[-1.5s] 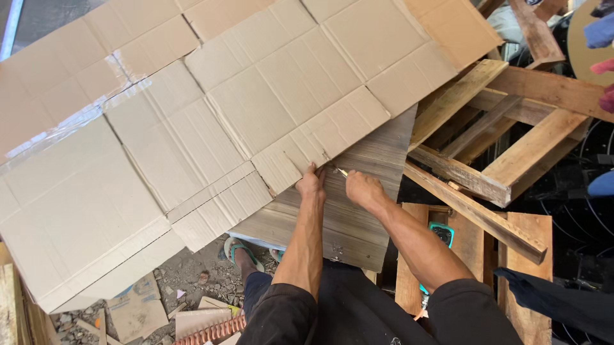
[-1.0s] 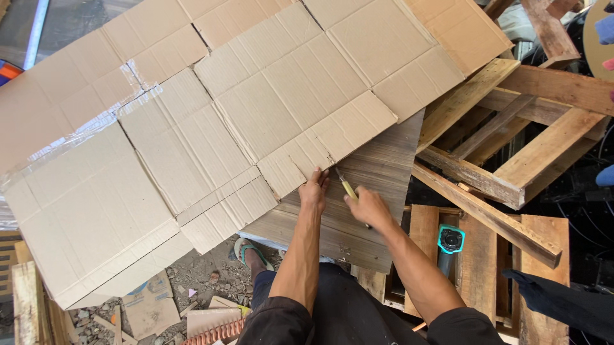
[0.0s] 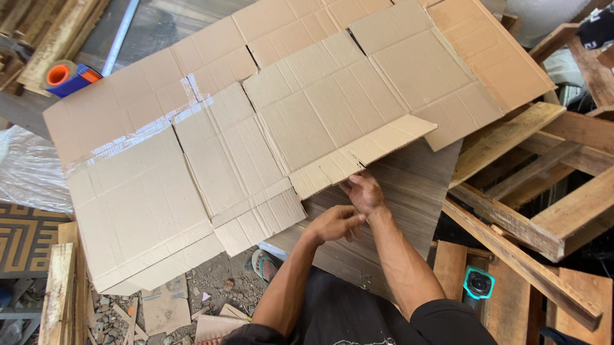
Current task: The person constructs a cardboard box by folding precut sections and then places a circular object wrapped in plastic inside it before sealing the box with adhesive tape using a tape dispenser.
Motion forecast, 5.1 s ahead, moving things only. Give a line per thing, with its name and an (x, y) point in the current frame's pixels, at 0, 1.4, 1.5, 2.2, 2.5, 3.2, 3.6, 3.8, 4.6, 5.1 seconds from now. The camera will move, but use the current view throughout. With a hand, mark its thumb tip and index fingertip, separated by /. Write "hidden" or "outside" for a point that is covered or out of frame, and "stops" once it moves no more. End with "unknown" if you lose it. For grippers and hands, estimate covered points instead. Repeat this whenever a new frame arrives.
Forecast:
large flattened cardboard sheet: (283, 127) (291, 120) (291, 121) (293, 119) (295, 117) (296, 114) (298, 114) (299, 113) (294, 113) (289, 111)
left hand: (363, 206)/(360, 220) (325, 166)/(329, 162) (328, 167)/(329, 163) (330, 178)/(328, 171) (328, 177)/(326, 170) (329, 174)/(323, 170) (336, 187)/(311, 180) (314, 181)/(303, 179) (307, 188)/(301, 178) (304, 189)/(300, 180)
right hand: (347, 178)/(351, 163) (335, 149)/(347, 144) (324, 160)/(343, 151) (323, 178)/(337, 173) (329, 165)/(336, 167) (330, 157)/(342, 166) (330, 159)/(342, 168) (332, 172)/(353, 162) (312, 188)/(314, 178) (307, 196)/(307, 183)

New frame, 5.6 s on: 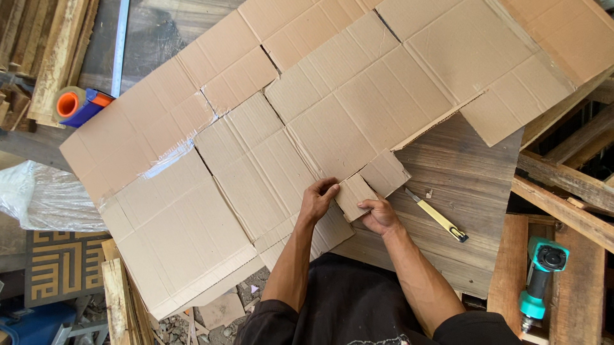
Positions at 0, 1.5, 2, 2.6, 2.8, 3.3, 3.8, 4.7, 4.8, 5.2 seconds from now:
large flattened cardboard sheet: (309, 113) (316, 111) (320, 112) (316, 110) (317, 110) (307, 117) (308, 115) (321, 108) (320, 111) (322, 103)
left hand: (339, 183)/(337, 180) (332, 184)/(326, 179) (330, 183)/(325, 182) (327, 180)/(326, 181) (337, 181)/(326, 177) (378, 164)/(363, 154) (419, 162)/(399, 146) (417, 150)/(402, 140) (407, 146)/(399, 142) (399, 142)/(398, 140)
right hand: (357, 206)/(353, 185) (350, 194)/(336, 180) (337, 193)/(331, 184) (362, 204)/(368, 197) (396, 183)/(403, 180) (429, 149)/(436, 143) (419, 154)/(420, 142) (418, 146)/(414, 138) (422, 141)/(422, 141) (460, 138)/(460, 137)

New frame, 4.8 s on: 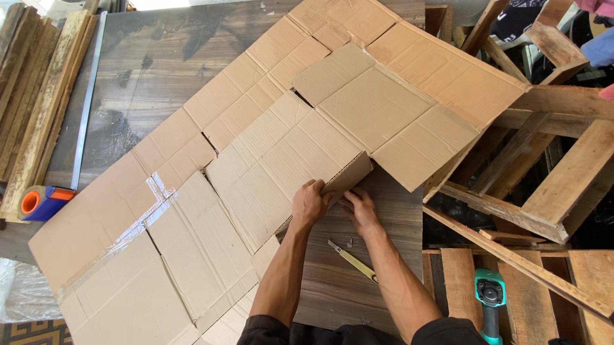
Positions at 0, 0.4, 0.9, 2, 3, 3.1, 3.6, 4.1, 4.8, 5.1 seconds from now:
large flattened cardboard sheet: (249, 174) (245, 169) (239, 181) (231, 192) (228, 198) (227, 202) (226, 218) (225, 211) (221, 221) (221, 221)
yellow utility knife: (356, 263) (356, 263) (356, 263) (356, 263) (356, 263) (356, 263) (356, 263) (356, 263) (358, 261) (379, 213)
left hand: (333, 194)/(326, 191) (323, 192)/(323, 190) (310, 211)/(314, 210) (362, 206)/(346, 187) (361, 205)/(336, 184) (359, 202)/(336, 183) (348, 186)/(321, 169) (345, 182)/(317, 166) (337, 218)/(312, 198) (336, 219)/(312, 199)
right hand: (342, 188)/(350, 186) (371, 182)/(379, 179) (398, 181)/(410, 174) (386, 180)/(381, 170) (381, 165)/(364, 163) (372, 164)/(361, 167) (349, 165)/(347, 169) (354, 172)/(349, 178) (353, 269)/(359, 238) (382, 224)/(381, 219)

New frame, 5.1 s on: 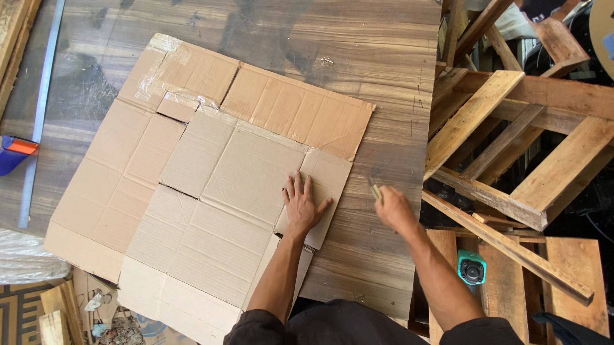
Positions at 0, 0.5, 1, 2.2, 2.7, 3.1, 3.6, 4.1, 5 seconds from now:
yellow utility knife: (380, 196) (351, 130) (337, 111) (336, 116) (337, 113) (339, 107) (339, 111) (338, 113) (343, 104)
left hand: (334, 199)/(310, 176) (331, 185)/(309, 158) (337, 187)/(309, 150) stops
right hand: (377, 206)/(377, 202) (346, 140)/(344, 140) (326, 142)/(334, 137) (323, 148)/(332, 141) (326, 145)/(335, 137) (329, 138)/(338, 130) (325, 143)/(335, 136) (325, 144)/(335, 136) (330, 135)/(340, 127)

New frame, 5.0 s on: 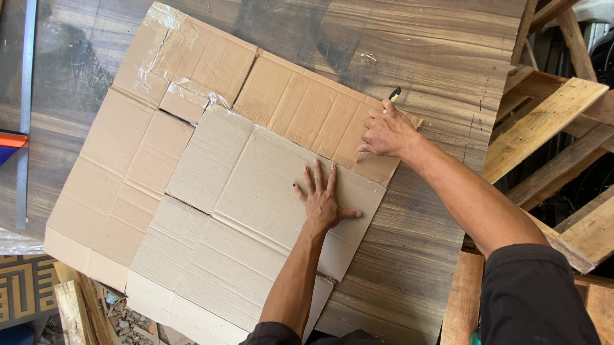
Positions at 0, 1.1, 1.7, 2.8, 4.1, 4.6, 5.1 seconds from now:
large flattened cardboard sheet: (211, 185) (211, 185) (209, 192) (203, 198) (199, 208) (204, 209) (200, 197)
yellow utility knife: (380, 119) (436, 187) (440, 205) stops
right hand: (359, 151)/(372, 142) (417, 163)/(435, 151) (367, 173)/(372, 161) (364, 174)/(350, 176) (398, 170)/(367, 167) (406, 161)/(379, 151) (390, 141)/(376, 142)

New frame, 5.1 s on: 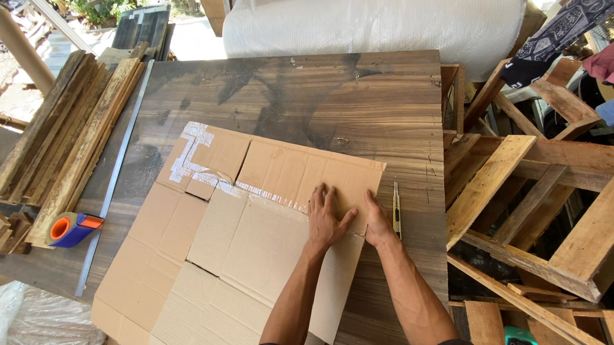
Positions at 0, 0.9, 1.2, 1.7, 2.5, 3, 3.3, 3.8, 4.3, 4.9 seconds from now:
large flattened cardboard sheet: (228, 251) (232, 251) (233, 254) (231, 253) (233, 252) (229, 268) (228, 271) (216, 271) (218, 272) (221, 267)
left hand: (358, 210)/(335, 188) (345, 205)/(332, 184) (345, 205)/(335, 185) (351, 192)/(338, 176) (353, 189)/(337, 167) (334, 194)/(330, 181) (324, 238)/(306, 227) (327, 258)/(299, 238) (325, 266)/(293, 242) (320, 279)/(290, 258)
right hand: (371, 191)/(362, 194) (375, 191)/(358, 186) (368, 193)/(359, 182) (361, 207)/(359, 180) (362, 205)/(353, 182) (340, 246)/(341, 230) (338, 235)/(340, 228) (321, 245)/(318, 257) (325, 249)/(304, 259) (327, 281)/(324, 256)

